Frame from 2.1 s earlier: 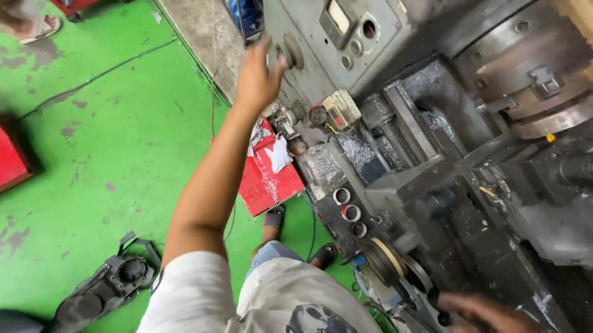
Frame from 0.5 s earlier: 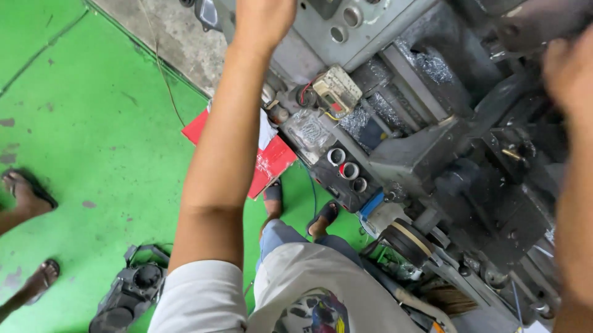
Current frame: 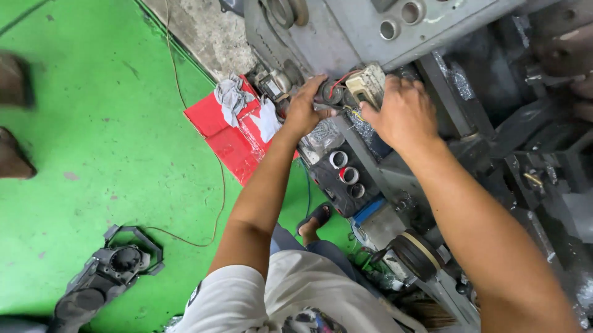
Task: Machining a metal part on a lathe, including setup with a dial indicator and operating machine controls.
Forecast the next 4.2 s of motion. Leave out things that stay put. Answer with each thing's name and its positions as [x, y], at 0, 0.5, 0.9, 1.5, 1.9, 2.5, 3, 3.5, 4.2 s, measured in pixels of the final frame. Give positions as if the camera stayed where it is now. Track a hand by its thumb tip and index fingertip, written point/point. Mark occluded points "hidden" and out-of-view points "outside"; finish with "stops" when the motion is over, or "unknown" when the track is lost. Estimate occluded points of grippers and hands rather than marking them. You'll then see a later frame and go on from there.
left hand: [333, 114]/[326, 76] [329, 116]/[321, 85] [329, 119]/[319, 88] [328, 121]/[319, 90] [330, 119]/[317, 89] [330, 119]/[319, 90] stops
right hand: [363, 107]/[392, 85] [361, 101]/[389, 89] [362, 100]/[388, 86] [347, 87]/[331, 68] [328, 89]/[337, 90] [332, 89]/[340, 93] [331, 90]/[338, 91] [387, 97]/[399, 80] [358, 100]/[391, 87]

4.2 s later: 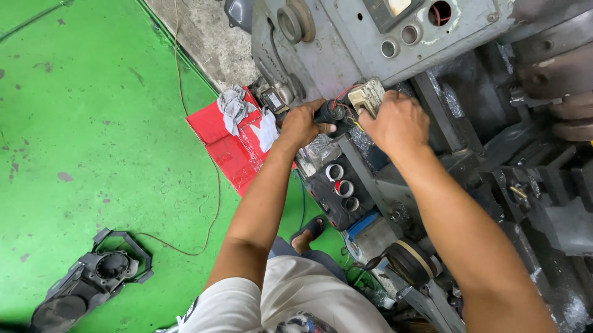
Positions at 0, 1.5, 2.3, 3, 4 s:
left hand: [333, 130]/[327, 103] [330, 129]/[328, 103] [330, 126]/[326, 98] [332, 128]/[325, 98] [227, 259]/[215, 246]
right hand: [362, 113]/[392, 103] [338, 100]/[339, 101] [335, 99]/[340, 99] [339, 101]/[340, 100] [373, 122]/[387, 99]

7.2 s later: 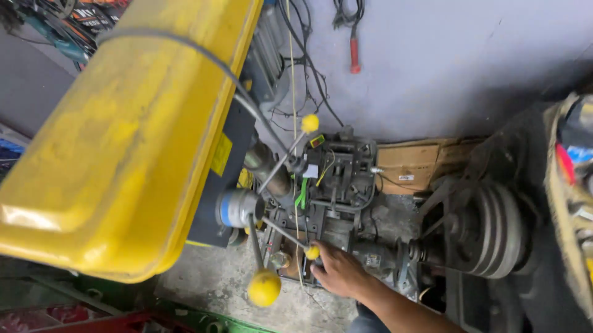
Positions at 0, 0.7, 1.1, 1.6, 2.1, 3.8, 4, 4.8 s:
right hand: [311, 265]/[312, 241] outside outside outside outside unknown

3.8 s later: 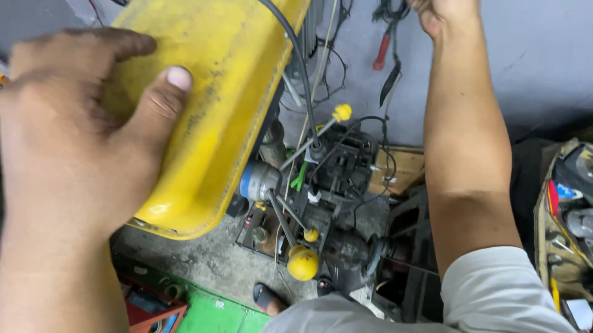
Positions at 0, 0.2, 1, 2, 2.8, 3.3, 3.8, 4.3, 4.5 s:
left hand: [176, 77]/[149, 46] [176, 76]/[147, 44] [172, 79]/[143, 48] [180, 94]/[148, 50] [191, 108]/[150, 61] [196, 112]/[156, 65] [190, 122]/[149, 72] [192, 94]/[155, 53] [191, 90]/[155, 48]

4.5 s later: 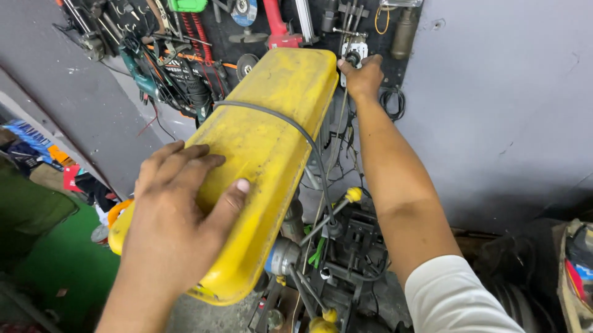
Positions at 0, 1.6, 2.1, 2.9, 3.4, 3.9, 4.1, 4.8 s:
left hand: [242, 188]/[220, 160] outside outside outside outside outside outside outside
right hand: [341, 59]/[363, 63] outside unknown

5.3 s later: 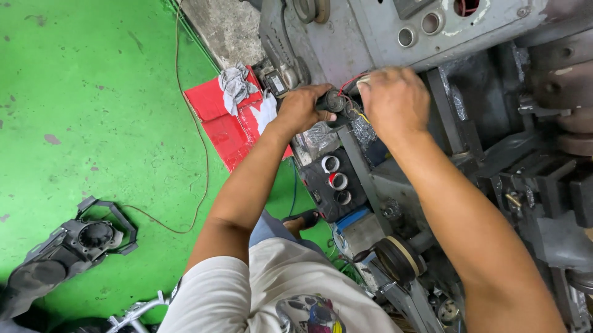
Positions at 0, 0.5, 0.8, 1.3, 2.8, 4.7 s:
left hand: [335, 119]/[332, 87] [336, 117]/[333, 89] [336, 116]/[331, 92] [335, 117]/[339, 85] [417, 264]/[404, 242] [413, 286]/[418, 243]
right hand: [362, 93]/[376, 82] [349, 88]/[349, 93] [352, 90]/[348, 93] [353, 101]/[353, 66] [393, 272]/[395, 272] [396, 266]/[394, 261]

